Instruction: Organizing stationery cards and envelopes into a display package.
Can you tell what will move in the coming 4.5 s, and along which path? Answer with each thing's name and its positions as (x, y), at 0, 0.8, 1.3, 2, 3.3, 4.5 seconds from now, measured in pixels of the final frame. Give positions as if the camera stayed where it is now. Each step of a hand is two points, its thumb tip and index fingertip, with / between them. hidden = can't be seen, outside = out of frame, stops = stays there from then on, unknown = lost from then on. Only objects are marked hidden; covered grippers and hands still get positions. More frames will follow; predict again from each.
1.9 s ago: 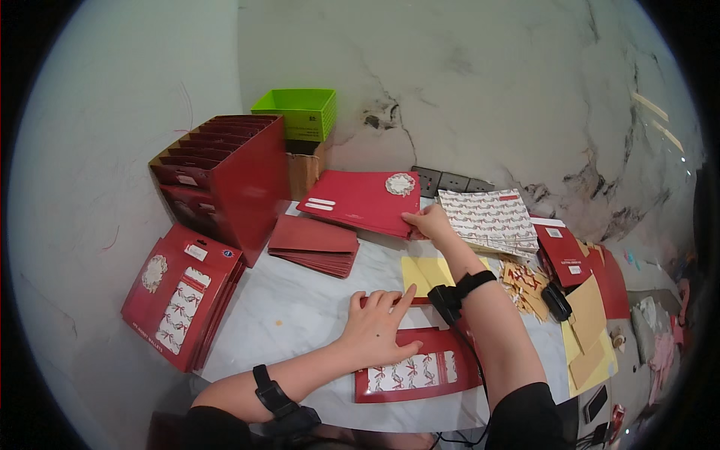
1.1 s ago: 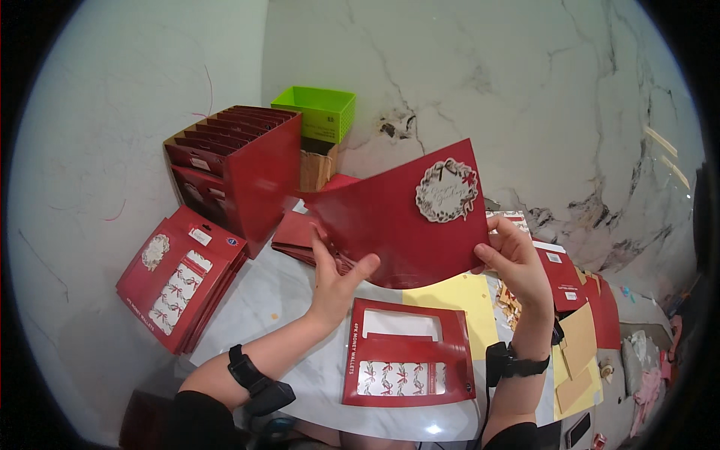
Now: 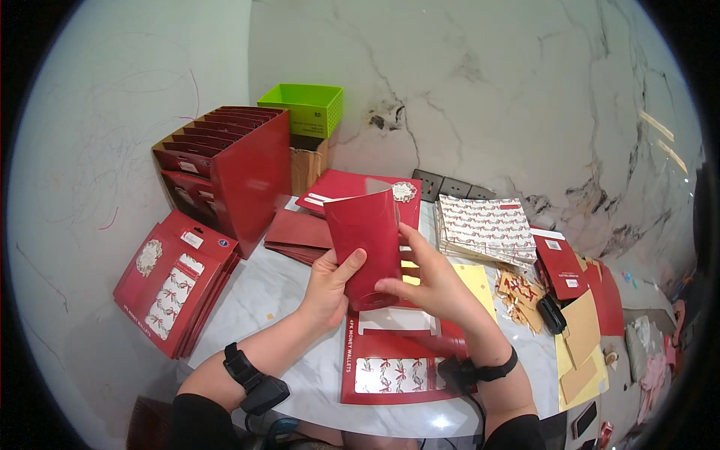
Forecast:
red wreath card: (364, 247) (447, 208) (455, 203) (439, 218) (376, 193) hidden
dark red envelopes: (299, 229) (299, 229) (330, 234) (334, 212) (384, 252) (492, 211)
red wreath card: (360, 186) (360, 186) (360, 186) (360, 186) (360, 186) (376, 198)
left hand: (358, 248)/(368, 239) (312, 252)/(324, 230) (321, 232)/(318, 226) (326, 229)/(319, 227) (364, 252)/(359, 219) (344, 229)/(354, 214)
right hand: (379, 282)/(394, 228) (456, 224)/(461, 194) (465, 219)/(470, 190) (448, 236)/(440, 217) (401, 252)/(406, 216) (497, 216)/(510, 184)

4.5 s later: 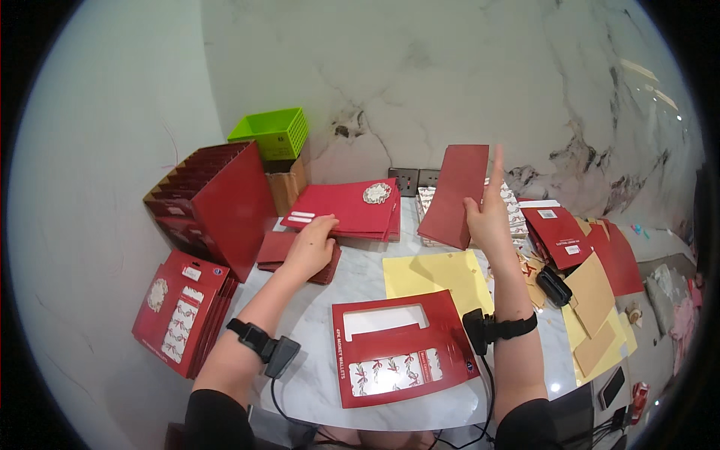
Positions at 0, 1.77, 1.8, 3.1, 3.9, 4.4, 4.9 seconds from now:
dark red envelopes: (454, 197) (434, 269) (437, 269) (422, 254) (429, 264) (426, 263) (393, 199)
red wreath card: (343, 207) (388, 212) (396, 213) (385, 186) (412, 217) (409, 221) (370, 206)
left hand: (331, 239)/(337, 223) (366, 254)/(362, 224) (374, 262)/(370, 226) (376, 234)/(383, 220) (395, 265)/(403, 218) (408, 288)/(406, 230) (372, 236)/(353, 211)
right hand: (473, 199)/(480, 164) (423, 205)/(430, 226) (424, 205)/(433, 227) (420, 197)/(419, 211) (417, 216)/(416, 216) (415, 201)/(421, 226) (386, 233)/(393, 221)

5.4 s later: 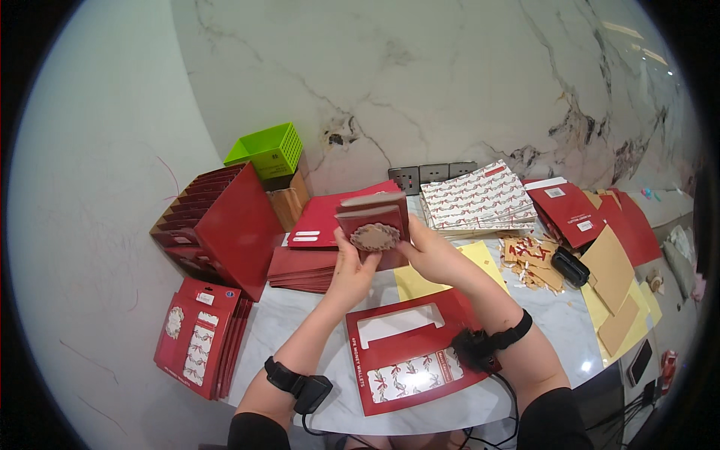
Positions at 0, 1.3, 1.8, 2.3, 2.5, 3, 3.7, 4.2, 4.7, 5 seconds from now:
red wreath card: (372, 231) (400, 256) (397, 266) (407, 251) (405, 241) (396, 236) (409, 261) (505, 266) (477, 282) (475, 287)
red windowed money wallet package: (413, 350) (413, 350) (413, 350) (413, 350) (413, 350) (413, 350) (413, 350) (420, 347) (419, 339) (419, 334)
left hand: (379, 252)/(348, 223) (385, 267)/(391, 248) (382, 281)/(392, 260) (370, 256)/(375, 244) (373, 253)/(378, 239) (368, 253)/(371, 239) (387, 290)/(384, 267) (408, 339)/(407, 311) (404, 332)/(394, 333) (399, 326)/(391, 325)
right hand: (399, 240)/(398, 216) (423, 225)/(421, 202) (419, 240)/(413, 235) (423, 220)/(420, 214) (429, 209)/(425, 203) (420, 217)/(415, 215) (444, 250)/(437, 225) (529, 258)/(526, 238) (498, 275)/(497, 262) (493, 282)/(492, 265)

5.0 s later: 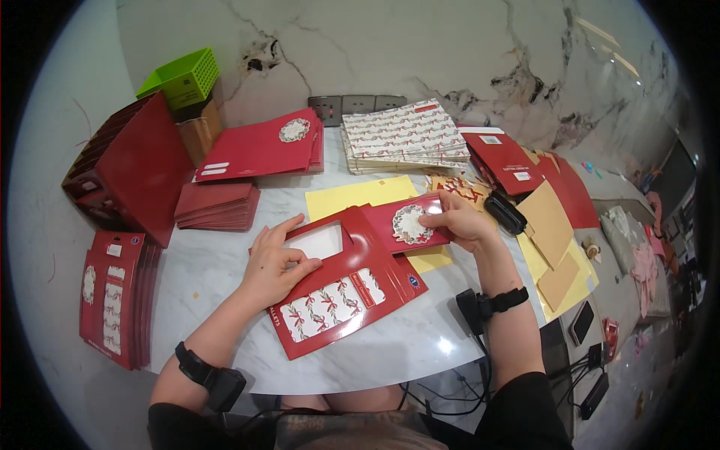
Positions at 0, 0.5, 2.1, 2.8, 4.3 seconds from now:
red wreath card: (399, 225) (353, 248) (335, 254) (341, 253) (333, 231)
red windowed money wallet package: (338, 276) (349, 289) (348, 289) (350, 289) (344, 265)
left hand: (315, 266)/(307, 266) (324, 277)/(322, 247) (329, 276)/(329, 250) (328, 271)/(331, 252) (302, 233)/(276, 199)
right hand: (421, 220)/(419, 202) (391, 236)/(388, 217) (386, 233)/(380, 234) (379, 238)/(381, 206) (376, 217)/(404, 188)

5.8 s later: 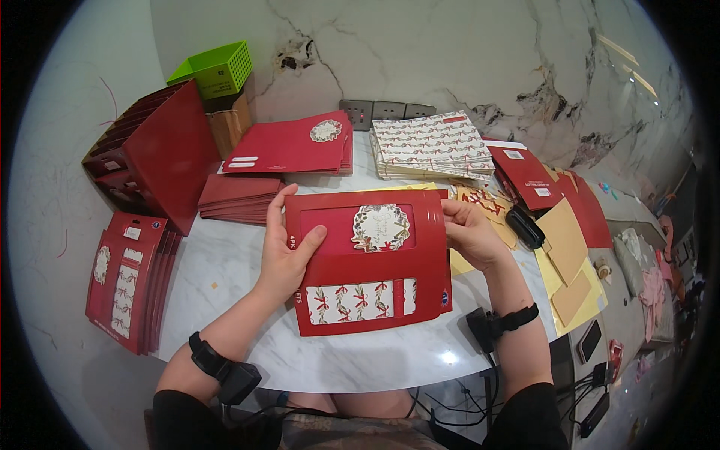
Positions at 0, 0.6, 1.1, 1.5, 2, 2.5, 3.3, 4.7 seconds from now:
red wreath card: (359, 229) (357, 231) (360, 228) (361, 230) (311, 192) (329, 195) (324, 251) hidden
red windowed money wallet package: (368, 264) (365, 266) (368, 264) (370, 266) (341, 216) (369, 198) (365, 228) (358, 255)
left hand: (324, 227)/(296, 185) (324, 228)/(296, 187) (326, 230)/(295, 186) (330, 234)/(299, 188) (285, 206)/(256, 188) (254, 199)/(267, 191) (288, 220)/(259, 188) (274, 293)/(256, 271)
right hand: (429, 222)/(417, 210) (422, 224)/(411, 211) (422, 222)/(413, 208) (418, 230)/(411, 217) (425, 215)/(427, 195) (434, 204)/(438, 180) (445, 218)/(461, 194) (432, 252)/(451, 240)

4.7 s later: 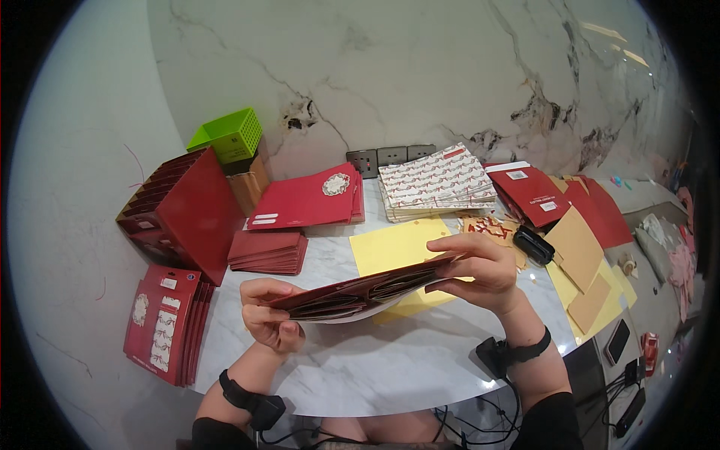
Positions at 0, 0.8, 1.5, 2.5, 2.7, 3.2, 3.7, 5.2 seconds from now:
red wreath card: hidden (322, 254) (348, 260) (356, 227) (355, 223) (353, 226) (346, 220) (354, 226)
red windowed money wallet package: (362, 294) (363, 244) (364, 288) (367, 261) stops
left hand: (294, 328)/(280, 311) (306, 262)/(306, 247) (290, 241)/(307, 242) (309, 254)/(311, 236) (300, 249)/(310, 233) (303, 254)/(305, 233) (323, 263)/(309, 236) (346, 284)/(317, 243)
right hand: (430, 284)/(444, 272) (438, 245)/(454, 225) (418, 283)/(416, 276) (419, 279)/(403, 270) (419, 275)/(404, 266) (418, 279)/(405, 272) (425, 256)/(416, 262) (399, 283)/(413, 248)

